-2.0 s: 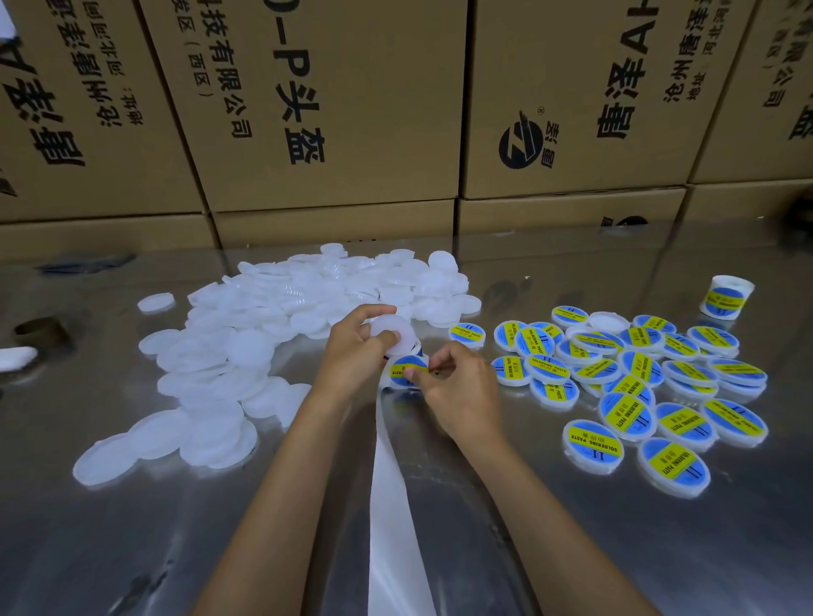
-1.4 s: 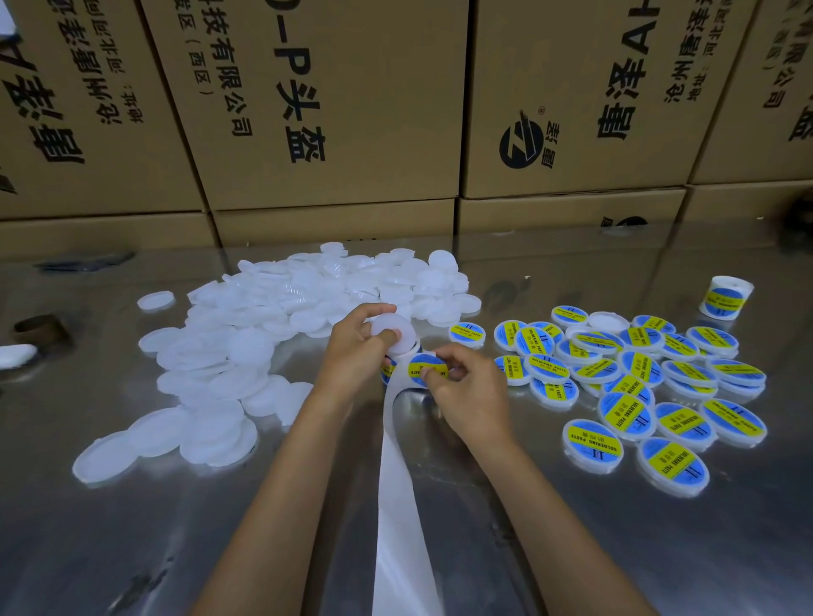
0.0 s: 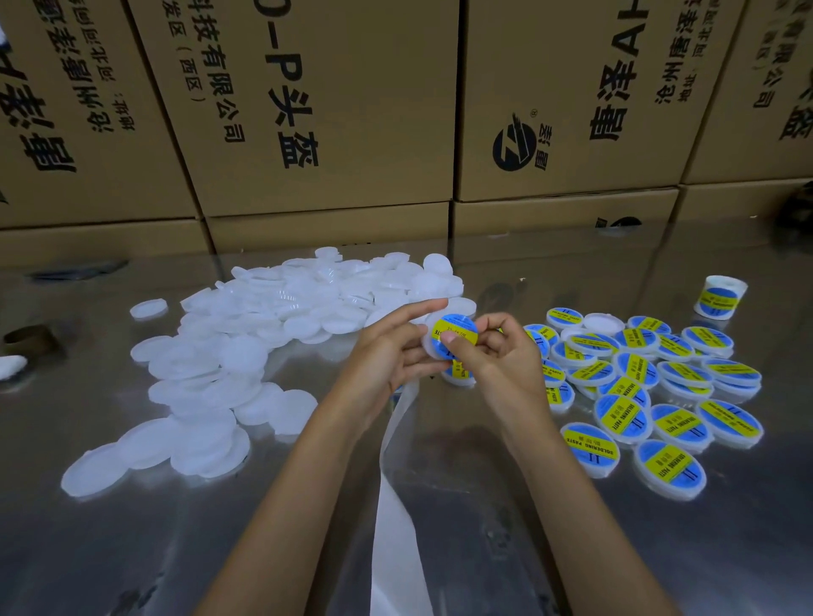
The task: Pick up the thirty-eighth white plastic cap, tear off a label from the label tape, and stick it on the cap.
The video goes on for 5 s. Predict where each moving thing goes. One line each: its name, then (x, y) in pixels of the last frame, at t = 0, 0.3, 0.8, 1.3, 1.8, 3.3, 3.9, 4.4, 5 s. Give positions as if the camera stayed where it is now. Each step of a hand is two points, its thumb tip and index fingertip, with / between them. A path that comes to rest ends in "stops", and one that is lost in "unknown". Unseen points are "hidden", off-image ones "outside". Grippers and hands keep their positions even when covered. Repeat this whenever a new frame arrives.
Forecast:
white plastic cap: (448, 338) (452, 338) (451, 336) (451, 329) (452, 341) (433, 346) stops
round blue and yellow label: (453, 337) (456, 336) (454, 333) (452, 329) (453, 341) (433, 346) stops
left hand: (420, 333)/(449, 307) (427, 332)/(452, 308) (425, 331)/(448, 305) (426, 328)/(446, 300) (456, 353)/(452, 316) (428, 309)/(400, 334) (450, 348)/(444, 318) (432, 323)/(433, 325) (454, 360)/(439, 324)
right hand: (447, 333)/(473, 333) (446, 333)/(473, 335) (444, 331)/(469, 327) (431, 332)/(459, 352) (475, 320)/(481, 370) (435, 333)/(448, 377) (462, 325)/(459, 370) (433, 328)/(458, 381) (469, 320)/(442, 370)

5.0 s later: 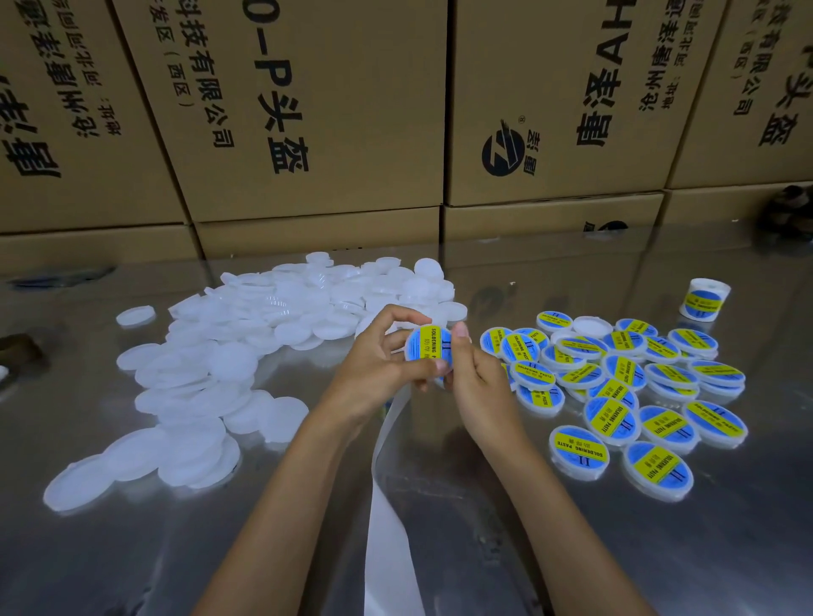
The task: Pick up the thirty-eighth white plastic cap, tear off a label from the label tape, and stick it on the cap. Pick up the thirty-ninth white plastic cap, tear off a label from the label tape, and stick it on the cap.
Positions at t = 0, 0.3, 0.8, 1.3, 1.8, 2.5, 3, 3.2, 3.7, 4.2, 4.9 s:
white plastic cap: (429, 348) (418, 346) (521, 333) (539, 348) stops
white plastic cap: (283, 419) (283, 419) (283, 419) (283, 419) (283, 424) (391, 322) (378, 321) (355, 332) (365, 339) (376, 336) (381, 339)
label tape roll with trailing backing: (396, 391) (396, 391) (396, 391) (396, 391) (396, 391) (396, 391) (402, 354) (401, 349) (404, 351) (403, 356) (401, 360)
round blue and yellow label: (429, 348) (418, 346) (521, 332) (539, 347) stops
round blue and yellow label: hidden hidden hidden hidden hidden hidden hidden hidden (415, 357) (426, 366) (430, 389)
left hand: (445, 365)/(429, 329) (421, 331)/(406, 329) (372, 326)/(392, 314) (379, 350)/(387, 332) (295, 403)/(290, 377) (394, 321)/(392, 317) (383, 316)/(381, 319) (357, 329)/(354, 326) (380, 336)/(369, 326) (395, 338)/(378, 329) (420, 355)/(392, 333)
right hand: (459, 325)/(433, 375) (427, 334)/(417, 373) (518, 342)/(496, 359) (470, 358)/(460, 356) (451, 368)/(444, 366) (434, 367)/(433, 358) (422, 366)/(412, 365) (439, 358)/(431, 334) (410, 361)/(420, 343) (419, 367)/(418, 345) (427, 391)/(404, 364)

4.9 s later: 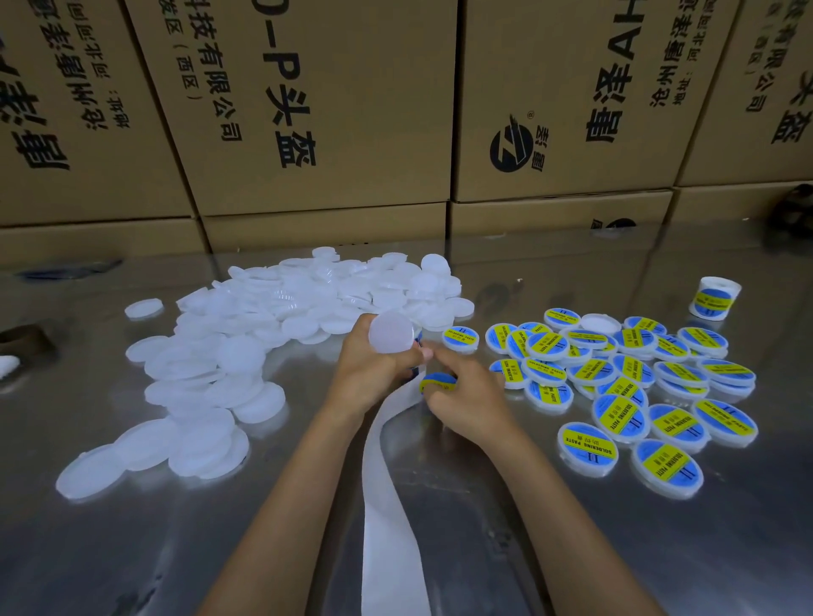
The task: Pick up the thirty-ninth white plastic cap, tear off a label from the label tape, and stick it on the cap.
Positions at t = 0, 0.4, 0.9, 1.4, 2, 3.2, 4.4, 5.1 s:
white plastic cap: (391, 333) (380, 331) (404, 319) (441, 331) (443, 332) (440, 336) (438, 340) (430, 342)
label tape roll with trailing backing: (412, 354) (409, 348) (414, 372) stops
round blue and yellow label: (438, 384) (452, 371) (442, 334) (446, 328) (447, 331) (441, 335) (438, 340) (430, 342)
left hand: (428, 350)/(400, 327) (403, 352)/(386, 330) (397, 328)/(406, 292) (430, 345)/(448, 300) (426, 336)/(449, 303) (442, 344)/(423, 321) (414, 328)/(419, 331) (420, 323)/(421, 320)
right hand: (435, 386)/(412, 358) (448, 363)/(448, 361) (435, 339)/(438, 323) (436, 328)/(446, 316) (433, 329)/(447, 320) (474, 311)/(463, 344) (464, 317)/(454, 350) (434, 329)/(447, 370)

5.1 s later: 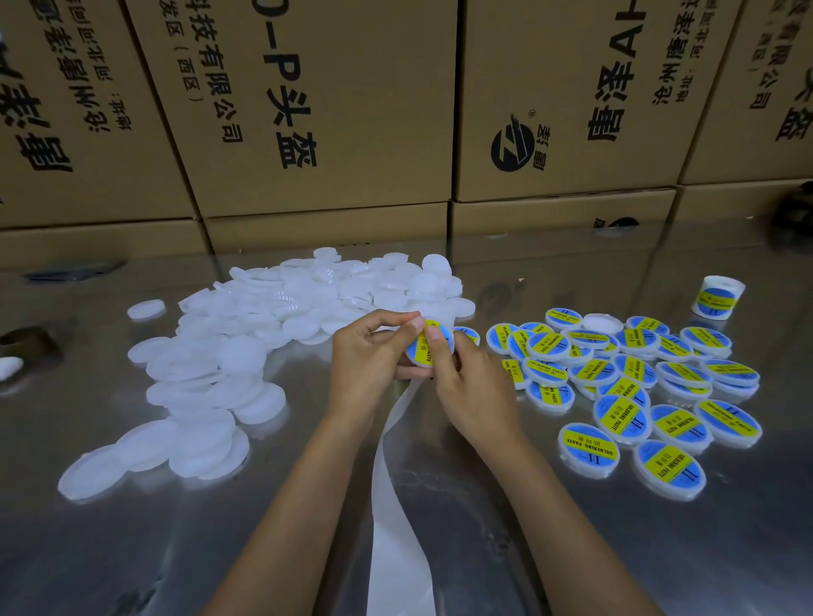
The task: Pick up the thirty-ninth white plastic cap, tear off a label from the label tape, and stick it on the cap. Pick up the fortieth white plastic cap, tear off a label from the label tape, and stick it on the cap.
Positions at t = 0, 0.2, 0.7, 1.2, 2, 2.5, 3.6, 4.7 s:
white plastic cap: (429, 343) (433, 344) (414, 337) (436, 333) (530, 323) (536, 340) (525, 345) (525, 345)
white plastic cap: hidden hidden hidden hidden hidden hidden (432, 328) (372, 345)
label tape roll with trailing backing: (409, 377) (409, 377) (409, 377) (409, 377) (409, 377) (409, 377) (409, 377) (401, 347)
round blue and yellow label: (429, 343) (433, 344) (414, 337) (436, 333) (530, 322) (536, 339) (525, 344) (525, 344)
left hand: (419, 324)/(421, 321) (431, 333)/(428, 321) (414, 328)/(386, 328) (430, 344)/(425, 314) (354, 338)/(367, 316) (340, 346)/(356, 326) (449, 343)/(430, 296) (384, 343)/(381, 325)
right hand: (433, 330)/(447, 370) (457, 324)/(450, 359) (415, 333)/(424, 373) (451, 327)/(452, 365) (523, 328)/(500, 338) (515, 345)/(501, 339) (443, 330)/(439, 331) (412, 365)/(420, 348)

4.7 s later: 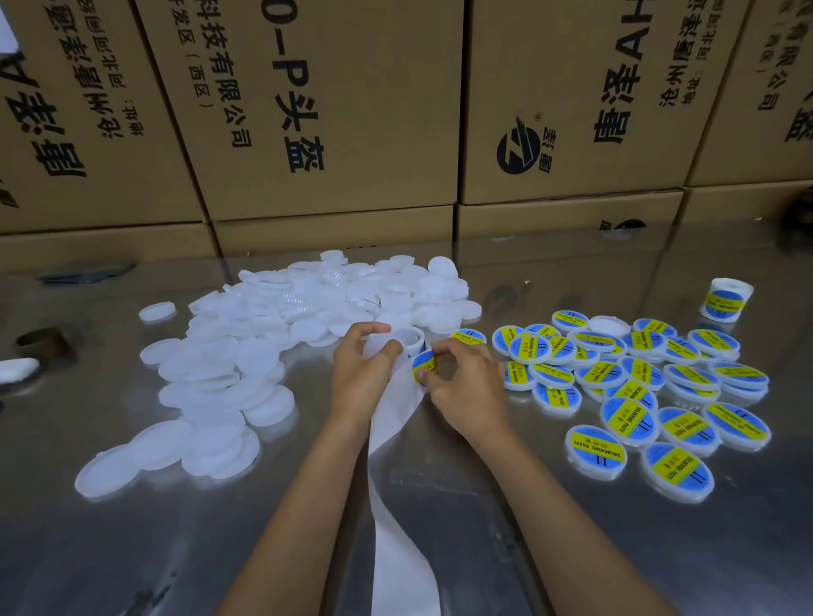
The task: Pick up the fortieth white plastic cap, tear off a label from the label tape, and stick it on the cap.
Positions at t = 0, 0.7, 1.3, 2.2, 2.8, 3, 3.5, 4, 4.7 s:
white plastic cap: (380, 347) (387, 346) (383, 340) (447, 336) (443, 333) (434, 332) (442, 336) (439, 335) (444, 342)
label tape roll with trailing backing: (409, 349) (409, 356) (408, 353) (423, 384) stops
round blue and yellow label: (424, 365) (420, 379) (442, 368) (449, 336) (444, 331) (435, 331) (442, 336) (439, 335) (444, 342)
left hand: (392, 344)/(388, 327) (418, 350)/(391, 328) (412, 347)/(389, 320) (428, 356)/(448, 308) (433, 340)/(444, 304) (420, 338)/(433, 304) (434, 343)/(442, 311) (438, 342)/(430, 311) (458, 358)/(445, 320)
right hand: (420, 367)/(428, 350) (417, 383)/(427, 371) (448, 364)/(456, 369) (443, 337)/(464, 325) (438, 335)/(459, 319) (429, 333)/(474, 306) (461, 322)/(471, 369) (452, 318)/(457, 359) (466, 318)/(472, 360)

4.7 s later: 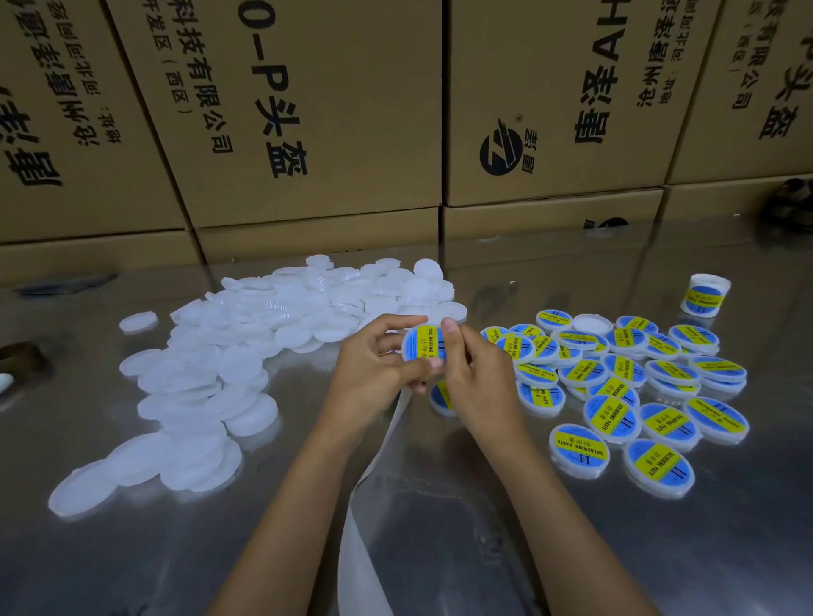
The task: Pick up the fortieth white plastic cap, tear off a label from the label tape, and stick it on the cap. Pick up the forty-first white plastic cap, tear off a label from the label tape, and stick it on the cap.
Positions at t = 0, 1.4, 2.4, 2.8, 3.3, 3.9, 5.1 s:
white plastic cap: (426, 345) (418, 337) (414, 341) (422, 335) (438, 326) (541, 347) (536, 360)
round blue and yellow label: (426, 345) (418, 337) (414, 341) (422, 335) (438, 326) (541, 346) (536, 359)
left hand: (440, 361)/(426, 324) (405, 325)/(409, 310) (407, 322)/(413, 304) (422, 347)/(416, 302) (383, 335)/(388, 308) (344, 350)/(353, 334) (264, 377)/(267, 387)
right hand: (447, 321)/(454, 363) (427, 333)/(433, 378) (418, 330)/(441, 370) (433, 332)/(424, 378) (435, 330)/(437, 367) (500, 346)/(493, 343) (460, 341)/(448, 347)

